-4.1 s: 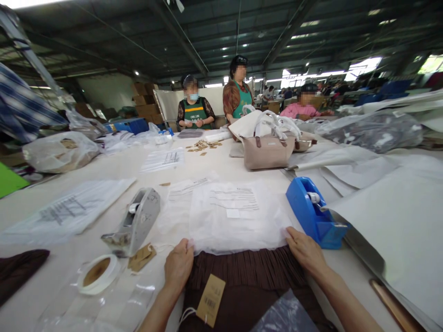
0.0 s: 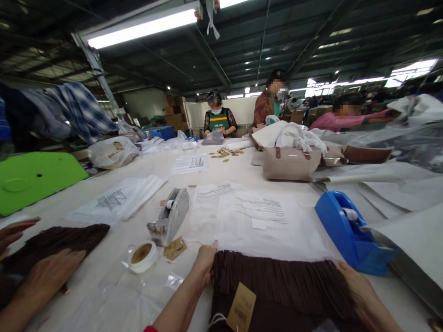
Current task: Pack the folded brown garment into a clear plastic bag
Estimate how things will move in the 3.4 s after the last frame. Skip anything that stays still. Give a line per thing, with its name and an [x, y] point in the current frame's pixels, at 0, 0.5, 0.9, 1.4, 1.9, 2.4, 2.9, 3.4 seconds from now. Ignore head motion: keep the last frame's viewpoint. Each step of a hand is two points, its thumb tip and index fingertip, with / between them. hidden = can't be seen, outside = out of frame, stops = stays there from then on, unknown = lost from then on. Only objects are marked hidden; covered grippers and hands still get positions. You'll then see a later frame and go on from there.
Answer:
large frosted plastic bag with printed text: [267, 223] [267, 228] [268, 231] [267, 237] [267, 241] [267, 245] [264, 244] [264, 244]
folded brown garment with tag: [278, 295] [280, 298] [284, 304] outside outside outside outside outside
small translucent bag with recycling symbol: [326, 326] [326, 326] [326, 326] [326, 326] outside outside outside outside
left hand: [224, 238]/[218, 251] [230, 253]/[224, 260] [221, 255]/[221, 266] [215, 272]/[217, 282] [210, 292]/[211, 300] outside outside outside

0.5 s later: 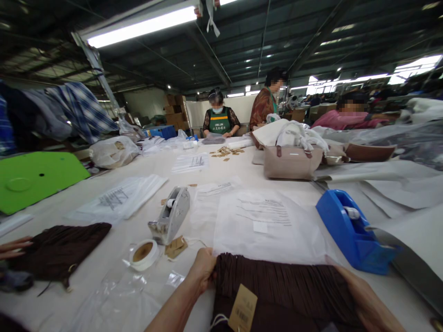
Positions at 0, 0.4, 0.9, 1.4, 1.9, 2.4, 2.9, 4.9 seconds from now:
large frosted plastic bag with printed text: [267, 227] [269, 230] [268, 236] [267, 240] [268, 244] [265, 243] [264, 243] [265, 247]
folded brown garment with tag: [280, 297] [285, 303] outside outside outside outside outside outside
small translucent bag with recycling symbol: [330, 328] [330, 328] [330, 328] outside outside outside outside outside
left hand: [231, 252]/[225, 258] [222, 254]/[221, 264] [215, 271]/[217, 281] [210, 291]/[211, 299] outside outside outside outside
right hand: [325, 258]/[317, 260] [339, 272]/[327, 267] [338, 281]/[329, 279] [349, 297]/[342, 293] [359, 309]/[344, 303] [359, 309]/[343, 303] [368, 318]/[353, 307] outside

